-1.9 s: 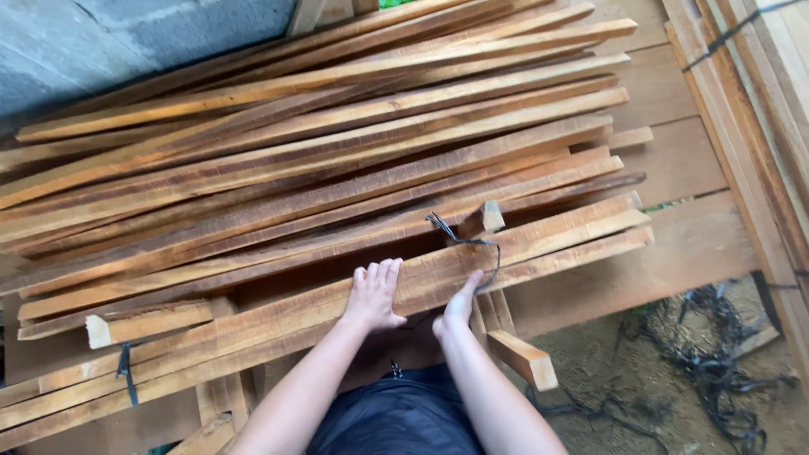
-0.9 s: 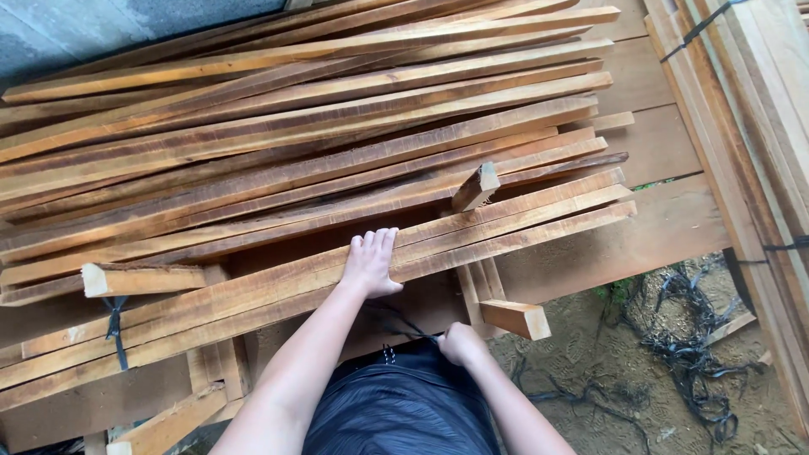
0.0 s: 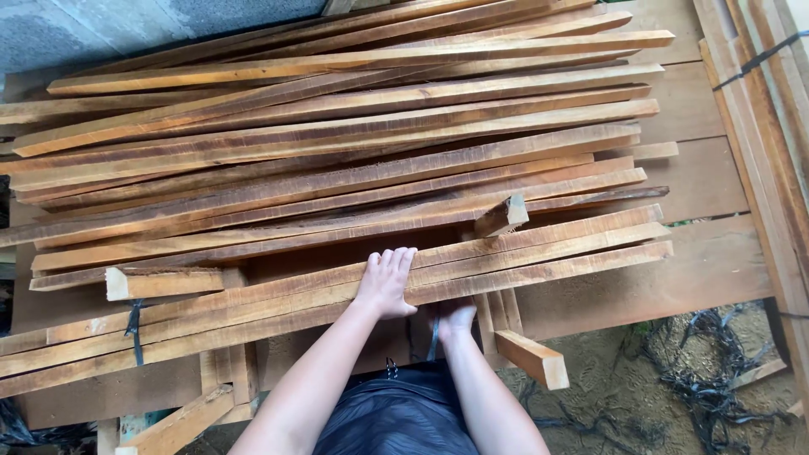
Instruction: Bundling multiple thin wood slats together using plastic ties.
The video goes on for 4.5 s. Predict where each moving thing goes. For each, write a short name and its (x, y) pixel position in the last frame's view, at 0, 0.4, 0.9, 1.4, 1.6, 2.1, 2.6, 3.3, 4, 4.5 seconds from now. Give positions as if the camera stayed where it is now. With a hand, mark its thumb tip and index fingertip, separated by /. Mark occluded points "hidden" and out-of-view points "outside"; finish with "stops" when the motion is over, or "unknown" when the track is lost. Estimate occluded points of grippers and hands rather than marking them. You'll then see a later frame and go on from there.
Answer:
black plastic tie: (434, 339) (434, 336) (434, 342) (421, 233) (418, 219) (431, 308) (426, 265) (430, 268) (436, 265) (425, 246)
left hand: (410, 312)/(411, 249) (424, 322)/(416, 249) (433, 256)/(413, 265) (424, 235)/(425, 249) (428, 229)/(430, 238) (424, 259)/(424, 245) (425, 264)/(426, 249) stops
right hand: (465, 284)/(447, 275) (452, 282)/(435, 277) (454, 286)/(438, 284) (453, 305)/(438, 305) (446, 317)/(439, 326) (434, 337)/(431, 346) (428, 291)/(429, 307) (420, 211)/(412, 221) (454, 269)/(449, 260) (446, 231)/(437, 227)

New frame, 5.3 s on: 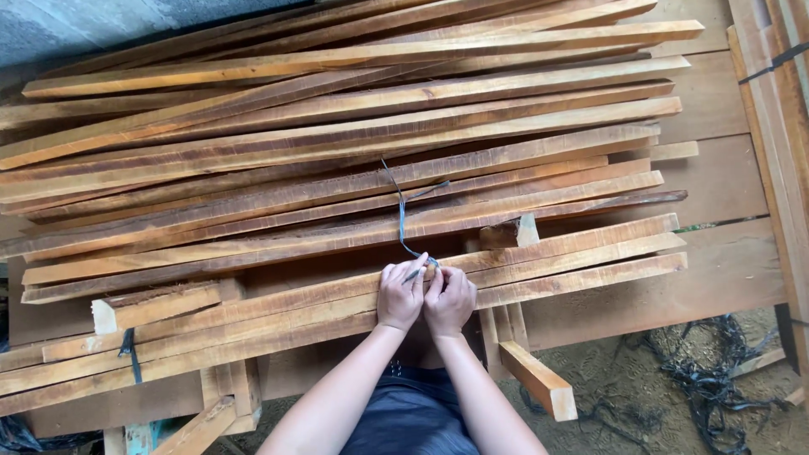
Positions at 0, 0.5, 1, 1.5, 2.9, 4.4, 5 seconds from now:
black plastic tie: (415, 255) (408, 239) (426, 246) (424, 252) (429, 245) (426, 256) (429, 249)
left hand: (423, 270)/(428, 255) (449, 261)/(451, 259) (437, 250)/(436, 267) (433, 265)/(435, 262) (433, 240)/(431, 260) (415, 274)/(413, 264) (425, 249)/(419, 262)

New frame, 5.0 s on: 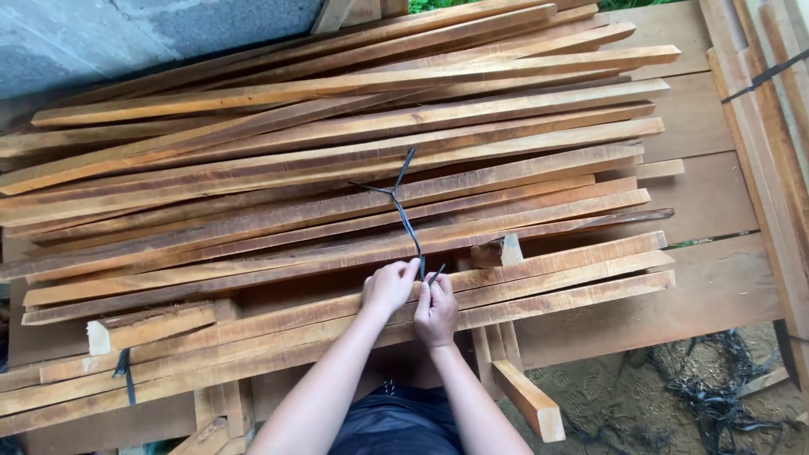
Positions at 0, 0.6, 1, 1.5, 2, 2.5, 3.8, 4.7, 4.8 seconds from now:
left hand: (417, 263)/(413, 276) (416, 249)/(423, 263) (424, 263)/(425, 266) (422, 252)/(426, 264) (417, 252)/(424, 263) (411, 249)/(413, 260) (420, 274)/(424, 261) (423, 271)/(424, 269) (422, 270)/(424, 269)
right hand: (423, 285)/(416, 289) (413, 285)/(412, 297) (418, 282)/(415, 292) (412, 290)/(421, 303) (417, 287)/(423, 303) (420, 265)/(425, 267) (420, 266)/(417, 269) (432, 273)/(430, 275) (430, 275)/(428, 278)

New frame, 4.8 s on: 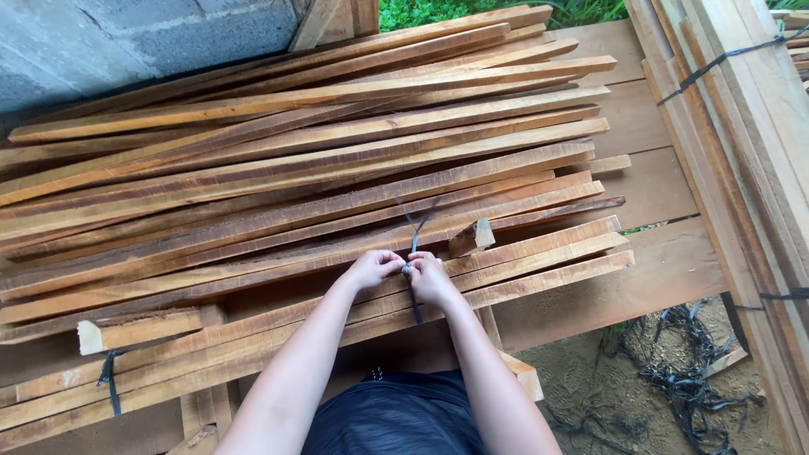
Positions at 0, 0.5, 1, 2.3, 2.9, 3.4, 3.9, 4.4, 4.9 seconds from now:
black plastic tie: (410, 270) (408, 269) (410, 281) stops
right hand: (409, 271)/(407, 274) (409, 269)/(411, 269) (422, 296)/(428, 299) (391, 247)/(390, 253) (394, 235)/(390, 248) (391, 234)/(386, 244) (390, 229)/(387, 241) (397, 260)/(395, 264) (399, 253)/(396, 265)

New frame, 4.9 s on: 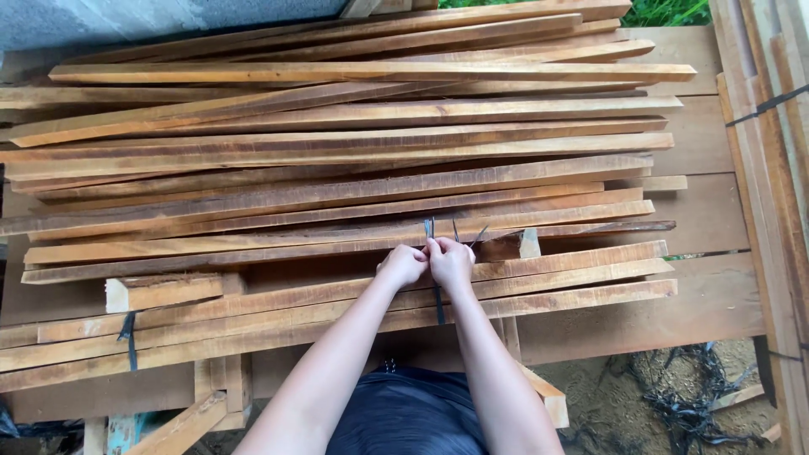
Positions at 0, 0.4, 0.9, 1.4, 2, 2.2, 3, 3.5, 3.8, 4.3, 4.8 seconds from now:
bundle of thin wood slats: (340, 310) (339, 309) (338, 308) (336, 304) (331, 296) (329, 298) (332, 321) (327, 321) (320, 326) (322, 332) (322, 335)
black plastic tie: (435, 272) (438, 256) (441, 255) (450, 259) (449, 258) (453, 263) (461, 321) (466, 329) (466, 332) (466, 339) (469, 341)
left hand: (430, 264)/(430, 261) (422, 293)/(407, 263) (415, 304)/(409, 266) (379, 330)/(378, 268) (365, 324)/(348, 273) (363, 327)/(347, 278) (361, 353)/(335, 305) (344, 356)/(338, 314) (333, 358)/(333, 319) (328, 366)/(333, 312) (309, 364)/(318, 324)
right hand: (431, 241)/(426, 253) (426, 266)/(431, 261) (417, 272)/(432, 258) (405, 335)/(397, 267) (392, 331)/(395, 268) (394, 335)/(395, 276) (401, 364)/(404, 335) (390, 355)/(390, 310) (387, 361)/(389, 315) (384, 365)/(388, 318) (378, 372)/(388, 328)

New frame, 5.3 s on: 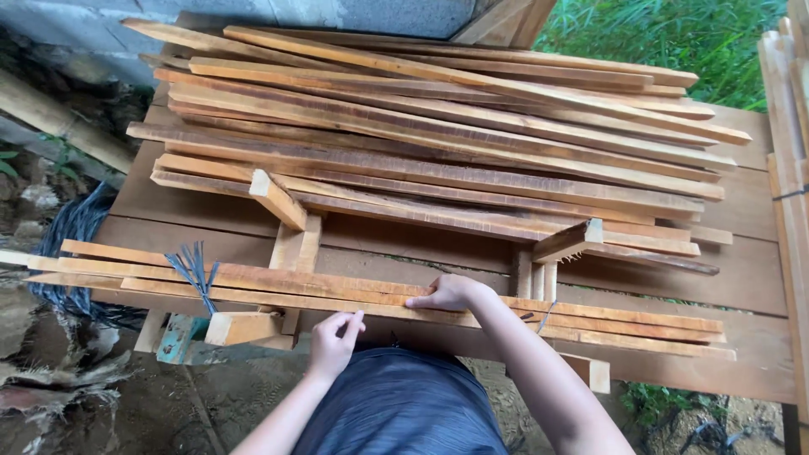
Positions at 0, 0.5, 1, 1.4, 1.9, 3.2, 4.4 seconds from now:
black plastic tie: (545, 318) (526, 313) (509, 307) (496, 303) (498, 305) (492, 303) hidden
left hand: (359, 316)/(361, 330) (332, 276)/(353, 299) (345, 282)/(347, 303) (344, 292)/(362, 297) (357, 298)/(366, 309) (315, 293)/(337, 310) (481, 340)/(497, 281)
right hand: (407, 306)/(432, 307) (398, 295)/(406, 295) (393, 301)/(405, 299) (391, 320)/(408, 270) (393, 295)/(421, 288) (398, 280)/(416, 278) (556, 311)/(515, 312)

